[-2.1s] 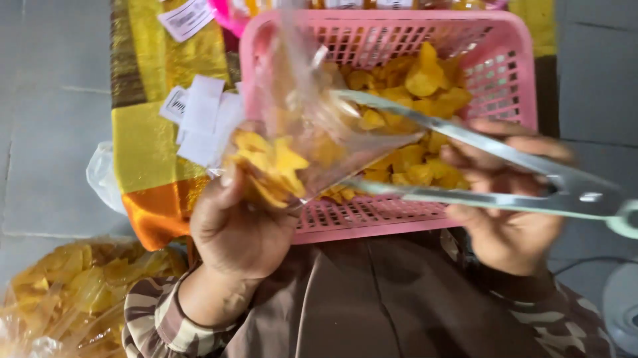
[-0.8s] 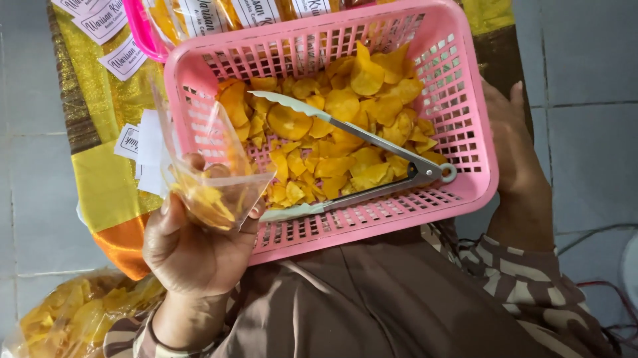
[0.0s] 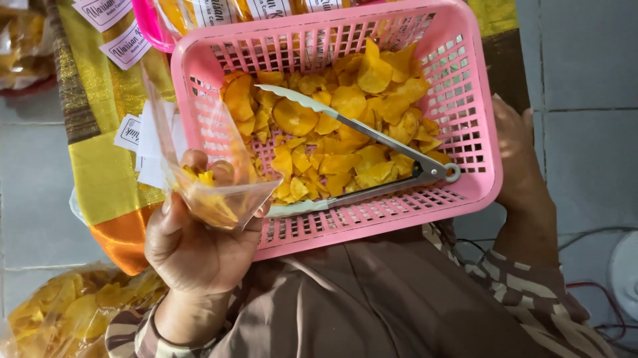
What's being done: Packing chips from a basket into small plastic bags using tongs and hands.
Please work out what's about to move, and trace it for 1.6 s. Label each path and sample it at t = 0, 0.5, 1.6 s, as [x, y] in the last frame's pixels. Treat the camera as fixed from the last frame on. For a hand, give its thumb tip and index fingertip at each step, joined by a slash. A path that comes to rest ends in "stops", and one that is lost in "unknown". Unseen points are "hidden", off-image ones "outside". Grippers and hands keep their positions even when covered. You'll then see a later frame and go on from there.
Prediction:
small clear plastic bag of chips: [211, 169] [231, 155] [294, 126]
left hand: [175, 202]/[198, 160] [183, 195]/[206, 142] [238, 181]/[237, 146]
right hand: [448, 142]/[456, 109] [471, 125]/[477, 114] [435, 179]/[440, 110]

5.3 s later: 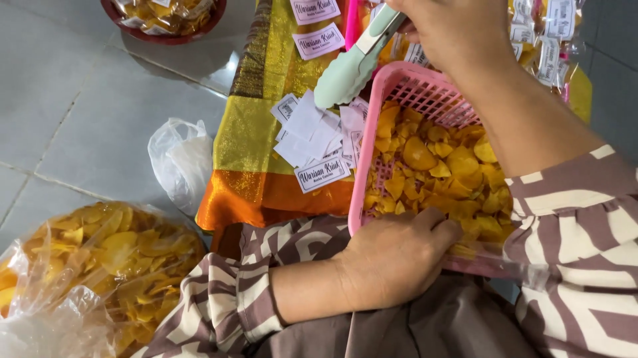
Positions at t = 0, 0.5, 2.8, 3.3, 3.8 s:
metal tongs with mint-green tips: [384, 25] [386, 19] hidden [637, 239] outside
small clear plastic bag of chips: [488, 261] [491, 260] [504, 223] [544, 230] [539, 232]
white Warisan Kriuk paper label: [306, 115] [306, 115] [449, 182] [457, 141] [460, 148]
left hand: [441, 247]/[443, 236] [445, 250]/[447, 236] [494, 248]/[509, 205] [535, 256]/[559, 195] [519, 259]/[554, 230]

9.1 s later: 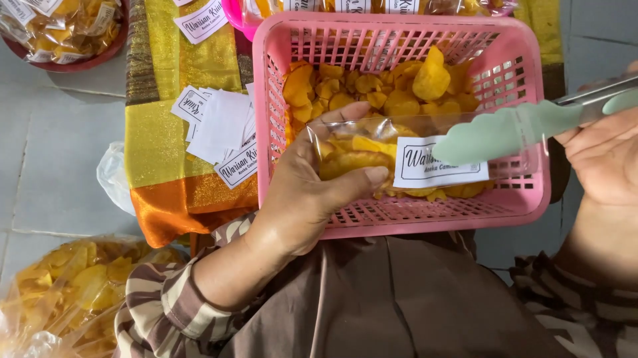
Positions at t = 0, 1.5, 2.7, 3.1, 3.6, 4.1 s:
metal tongs with mint-green tips: [568, 112] [560, 126] [562, 129] [572, 127] [553, 128] [554, 126]
small clear plastic bag of chips: [419, 149] [414, 157] [411, 158] [413, 160] [412, 164] [414, 171]
white Warisan Kriuk paper label: [441, 161] [436, 170] [436, 176] [446, 181] [432, 182] [442, 193]
left hand: [378, 176]/[364, 110] [385, 175]/[369, 106] [377, 163]/[372, 111] [389, 173]/[385, 124] [390, 176]/[382, 137] [390, 177]/[384, 132]
right hand: outside/[626, 69] outside/[627, 67] outside/[625, 72] outside/[632, 64] [632, 79]/[613, 64] [621, 78]/[598, 63]

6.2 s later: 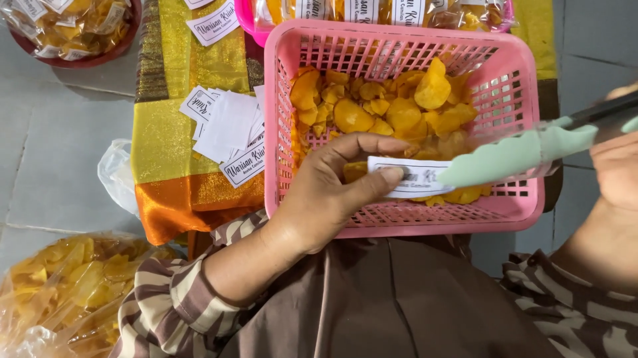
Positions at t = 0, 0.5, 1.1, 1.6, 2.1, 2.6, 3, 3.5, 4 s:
metal tongs with mint-green tips: [580, 133] [582, 120] [588, 114] [574, 121] [599, 124] [585, 123] [579, 117] [596, 120] [587, 121]
small clear plastic bag of chips: [434, 167] [443, 165] [442, 158] [444, 161] [459, 172] [448, 170] stops
white Warisan Kriuk paper label: [412, 177] [413, 171] [409, 169] [403, 173] [422, 175] [424, 174] [428, 175] stops
left hand: [398, 175]/[405, 149] [378, 193]/[399, 125] [388, 179]/[403, 131] [399, 194]/[408, 121] [377, 169]/[403, 117] [367, 179]/[399, 181] [370, 178]/[384, 192] [368, 180]/[382, 101] [372, 194]/[379, 101]
right hand: [628, 110]/[637, 103] [624, 85]/outside [637, 82]/outside outside outside [622, 124]/outside outside outside/[633, 81] [623, 104]/[625, 113]

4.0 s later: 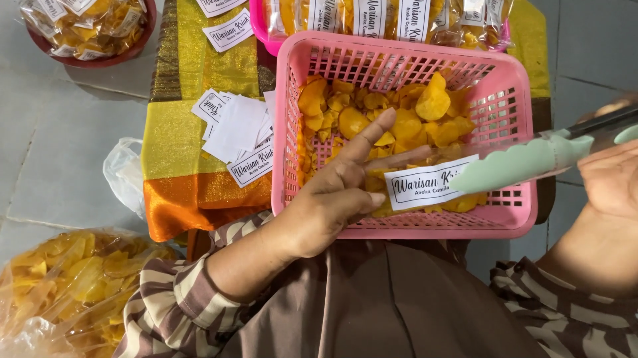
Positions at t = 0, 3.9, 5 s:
metal tongs with mint-green tips: [580, 141] hidden [578, 173]
small clear plastic bag of chips: [452, 175] [423, 95] [438, 103]
white Warisan Kriuk paper label: [432, 183] [355, 126] [388, 170]
left hand: [381, 196]/[391, 111] [359, 153]/[352, 123] [366, 166]/[387, 138]

